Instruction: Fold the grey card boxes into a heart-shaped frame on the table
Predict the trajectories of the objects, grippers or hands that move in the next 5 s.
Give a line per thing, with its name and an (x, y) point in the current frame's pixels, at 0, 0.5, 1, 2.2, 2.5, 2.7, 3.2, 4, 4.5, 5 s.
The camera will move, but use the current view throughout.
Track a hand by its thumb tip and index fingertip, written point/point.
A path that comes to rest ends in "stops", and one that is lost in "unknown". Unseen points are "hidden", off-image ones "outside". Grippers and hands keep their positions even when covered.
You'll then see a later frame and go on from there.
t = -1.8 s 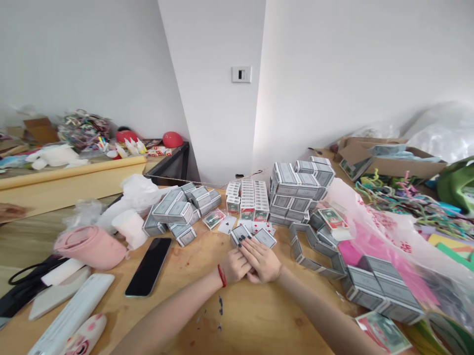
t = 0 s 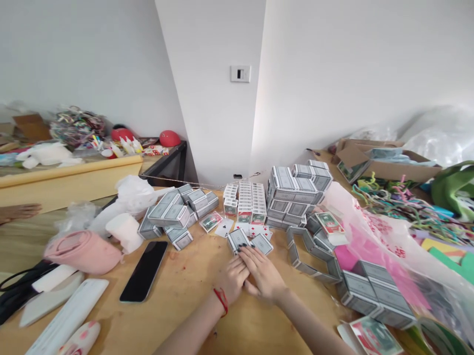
grey heart-shaped card box: (249, 246) (249, 250) (248, 250) (191, 209) (174, 197) stops
open heart-shaped card frame: (313, 254) (313, 254) (313, 254) (313, 254) (313, 254) (313, 254) (310, 253) (243, 270) (245, 273) (249, 278)
left hand: (251, 272)/(258, 265) (241, 251)/(244, 235) (241, 248)/(244, 231) unknown
right hand: (245, 281)/(239, 254) (261, 253)/(260, 234) (256, 253)/(255, 236) (264, 250)/(261, 248) (264, 250)/(260, 248) (264, 250)/(260, 248) (297, 262)/(302, 249) (254, 301)/(247, 283) (255, 248)/(248, 247) (257, 250)/(256, 247)

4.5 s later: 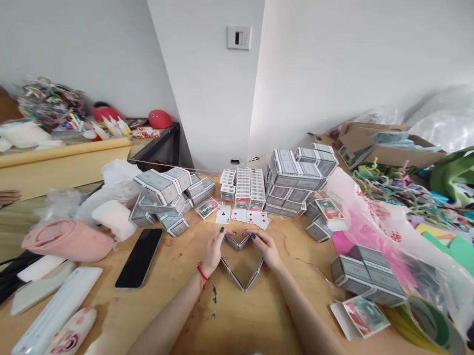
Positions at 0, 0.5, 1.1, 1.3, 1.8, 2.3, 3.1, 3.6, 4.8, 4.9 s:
open heart-shaped card frame: (242, 260) (246, 264) (247, 262) (247, 261) (244, 261) (245, 262) (244, 264) (248, 277) stops
small bunch of playing cards: (234, 214) (234, 214) (234, 214) (234, 214) (234, 214) (234, 214) (236, 214) (236, 222) (238, 228) (237, 226)
red diamond playing card: (263, 221) (263, 221) (263, 221) (263, 221) (263, 221) (263, 221) (258, 218) (254, 225) (251, 231) (250, 229)
left hand: (224, 232)/(234, 234) (248, 253)/(245, 241) (243, 243)/(241, 227) (224, 231)/(234, 229) (217, 233)/(233, 236) (229, 236)/(236, 233) (233, 230)/(238, 223) (229, 239)/(236, 236) (234, 221)/(226, 221) (232, 218)/(226, 218)
right hand: (253, 237)/(245, 235) (255, 238)/(254, 235) (268, 236)/(255, 233) (274, 238)/(257, 234) (275, 238)/(256, 239) (270, 239)/(256, 239) (254, 231)/(248, 225) (257, 236)/(251, 228) (245, 238)/(250, 227) (244, 234)/(249, 225)

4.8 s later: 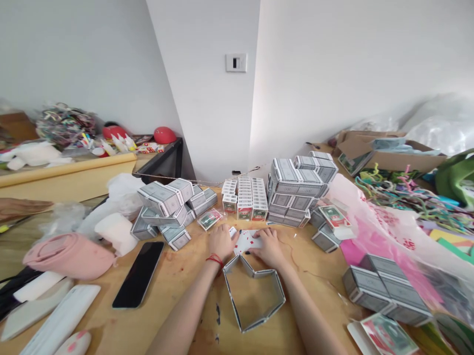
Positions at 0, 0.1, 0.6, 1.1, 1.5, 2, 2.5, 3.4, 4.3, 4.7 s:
small bunch of playing cards: (241, 239) (241, 236) (240, 234) (244, 230) (245, 227) (239, 221) (248, 233) stops
red diamond playing card: (256, 241) (254, 239) (253, 246) (258, 252) stops
left hand: (237, 232)/(230, 231) (236, 228)/(229, 228) (240, 238)/(239, 229) (239, 227)/(238, 224) (236, 222)/(235, 227) (225, 219)/(225, 213) (245, 233)/(240, 234) (244, 232)/(241, 236) (246, 232)/(243, 235) (242, 230)/(244, 232)
right hand: (249, 249)/(254, 237) (248, 245)/(253, 235) (250, 240)/(253, 239) (261, 226)/(262, 226) (264, 226)/(264, 223) (267, 227)/(267, 225) (257, 233)/(254, 236) stops

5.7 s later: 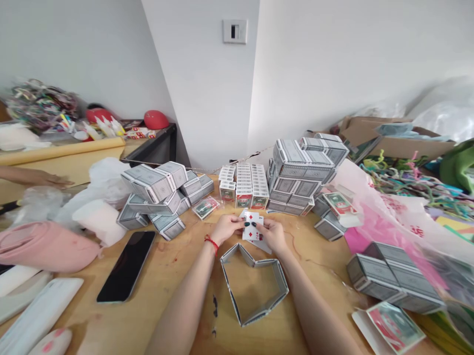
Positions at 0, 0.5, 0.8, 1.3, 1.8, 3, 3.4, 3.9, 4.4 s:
small bunch of playing cards: (252, 226) (252, 224) (253, 224) (252, 223) (253, 224) (254, 220) stops
left hand: (250, 224)/(248, 226) (246, 221)/(243, 227) (246, 219)/(246, 225) (243, 213)/(243, 226) (244, 214)/(243, 228) (241, 212)/(245, 221) (245, 219)/(244, 223) (248, 222)/(247, 225) (252, 225)/(252, 231)
right hand: (256, 224)/(254, 229) (255, 222)/(255, 223) (255, 223)/(256, 225) (254, 222)/(255, 223) (252, 224)/(253, 224) (258, 220)/(257, 220) (257, 218)/(256, 221) (262, 220)/(257, 218) (263, 220)/(261, 217)

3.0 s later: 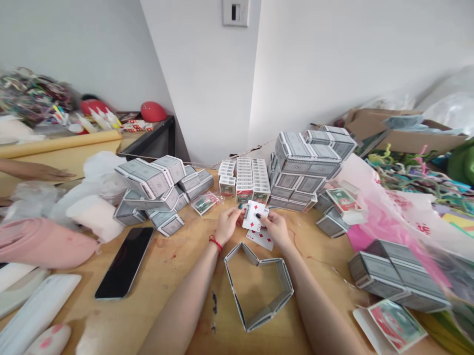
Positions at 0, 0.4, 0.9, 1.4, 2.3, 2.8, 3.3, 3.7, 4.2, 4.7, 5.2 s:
small bunch of playing cards: (255, 216) (254, 216) (255, 212) (253, 214) (251, 217) (250, 217) (248, 213) (247, 214) (245, 213) (245, 213) (254, 217)
left hand: (241, 208)/(245, 217) (245, 215)/(244, 219) (248, 218)/(247, 222) (253, 222)/(252, 228) (248, 218)/(245, 226) (246, 218)/(243, 227) (257, 219)/(253, 212) (252, 215)/(252, 212) (249, 212)/(249, 213) stops
right hand: (259, 216)/(257, 216) (258, 215)/(257, 217) (263, 216)/(258, 214) (263, 216)/(262, 213) (259, 215)/(253, 215) (255, 216)/(255, 225) (252, 220)/(250, 229) (248, 220)/(246, 229) (247, 221)/(241, 223) (246, 219)/(244, 228) (262, 211)/(262, 214)

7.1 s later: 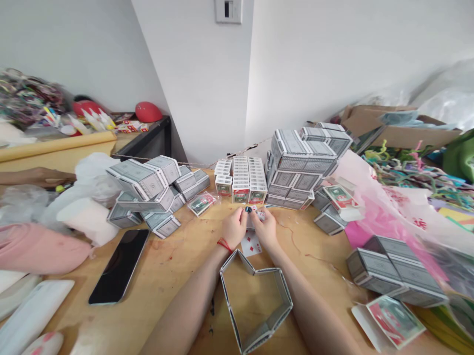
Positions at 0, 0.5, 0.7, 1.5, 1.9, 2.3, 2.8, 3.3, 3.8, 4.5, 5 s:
left hand: (250, 213)/(246, 220) (251, 214)/(248, 222) (241, 206)/(244, 211) (238, 208)/(234, 202) (240, 207)/(236, 205) (240, 209)/(235, 198) (239, 209)/(238, 199) (239, 209)/(238, 199) (238, 209)/(238, 200) (239, 209)/(240, 202) (243, 211)/(245, 205)
right hand: (252, 211)/(255, 218) (257, 211)/(259, 217) (256, 210)/(253, 213) (253, 216)/(250, 204) (253, 216)/(251, 208) (253, 215)/(251, 205) (253, 216)/(251, 201) (253, 216)/(251, 202) (253, 216)/(251, 204) (252, 215)/(251, 209) (255, 212)/(256, 210)

